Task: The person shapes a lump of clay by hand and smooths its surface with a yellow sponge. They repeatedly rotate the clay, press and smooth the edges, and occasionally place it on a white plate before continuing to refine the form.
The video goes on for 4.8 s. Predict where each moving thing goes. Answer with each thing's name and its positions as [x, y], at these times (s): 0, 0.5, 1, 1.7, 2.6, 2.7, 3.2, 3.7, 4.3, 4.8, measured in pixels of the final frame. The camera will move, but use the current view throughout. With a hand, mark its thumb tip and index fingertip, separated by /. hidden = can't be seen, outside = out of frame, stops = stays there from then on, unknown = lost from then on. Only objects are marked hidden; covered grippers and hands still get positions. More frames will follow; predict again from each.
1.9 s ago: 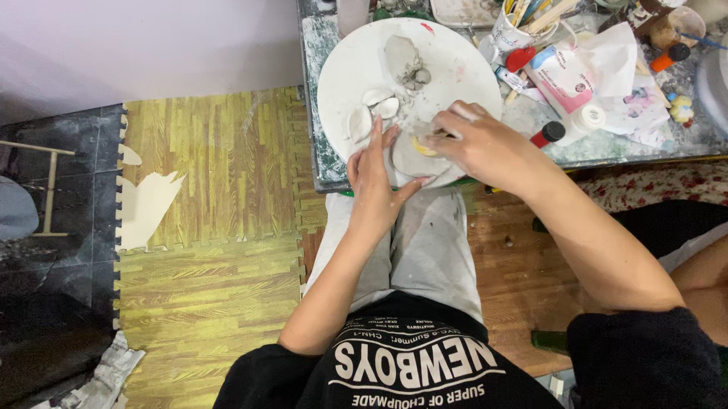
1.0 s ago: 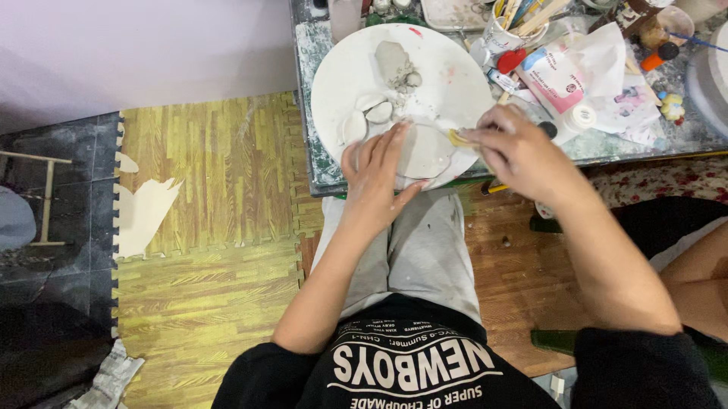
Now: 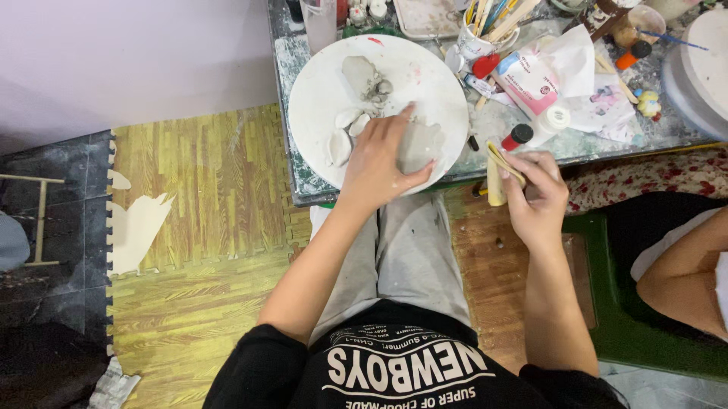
flat strawberry-shaped gray clay piece: [416, 145] [397, 144] [399, 147] [397, 145] [396, 159] [394, 159] [392, 159] [394, 159] [396, 166] [394, 160]
yellow sponge: [499, 173] [492, 150] [470, 133] [387, 154] [427, 159] [404, 161] [387, 168] [386, 169] [384, 160] [439, 135]
left hand: [429, 166]/[408, 105] [362, 129]/[408, 112] [367, 130]/[410, 116] [373, 135]/[402, 123] [371, 135]/[409, 121] [371, 136]/[409, 122] [370, 139]/[404, 122] [371, 142]/[407, 134] [370, 142]/[406, 135] [363, 135]/[406, 117]
right hand: [504, 173]/[506, 155] [495, 150]/[513, 127] [469, 126]/[468, 113] [409, 163]/[393, 147] [427, 167]/[426, 148] [418, 170]/[413, 151] [411, 180]/[387, 159] [416, 176]/[387, 162] [408, 165]/[390, 151] [460, 139]/[442, 120]

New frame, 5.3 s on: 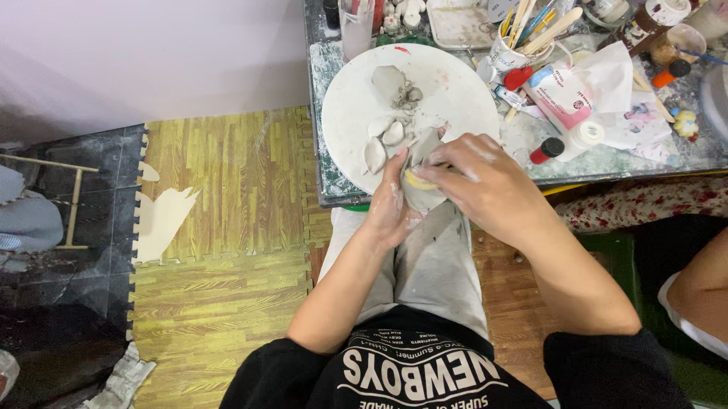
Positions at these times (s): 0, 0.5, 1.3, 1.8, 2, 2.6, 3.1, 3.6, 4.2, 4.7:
yellow sponge: [419, 180] [418, 179] [440, 165] [430, 176] [475, 123] [476, 130] [462, 172] [467, 200] [446, 198] [458, 200]
left hand: [403, 148]/[442, 148] [403, 150]/[444, 148] [403, 155]/[444, 147] [402, 154]/[444, 146] [400, 149]/[444, 137] [396, 144]/[438, 136] [392, 148]/[432, 135] [390, 150]/[431, 135] [386, 149]/[423, 129] [384, 148]/[422, 131]
right hand: [441, 187]/[419, 171] [449, 184]/[422, 171] [472, 173]/[438, 159] [454, 169]/[423, 171] [502, 132]/[485, 121] [477, 128]/[479, 112] [482, 180]/[476, 159] [475, 196]/[466, 175] [458, 211]/[444, 188] [473, 203]/[460, 181]

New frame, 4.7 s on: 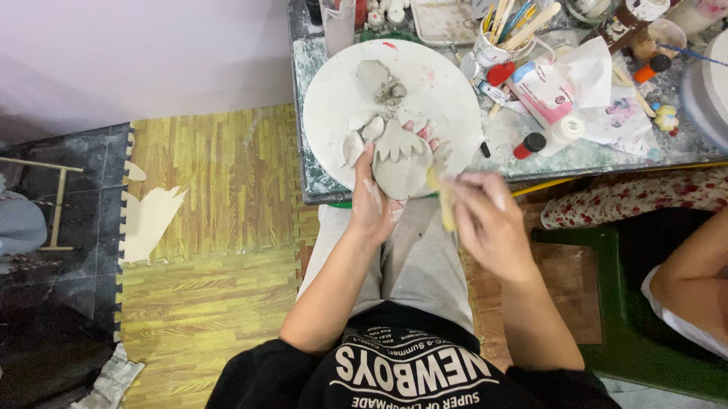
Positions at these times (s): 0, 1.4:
right hand: [456, 198]/[442, 176] [451, 208]/[428, 187]

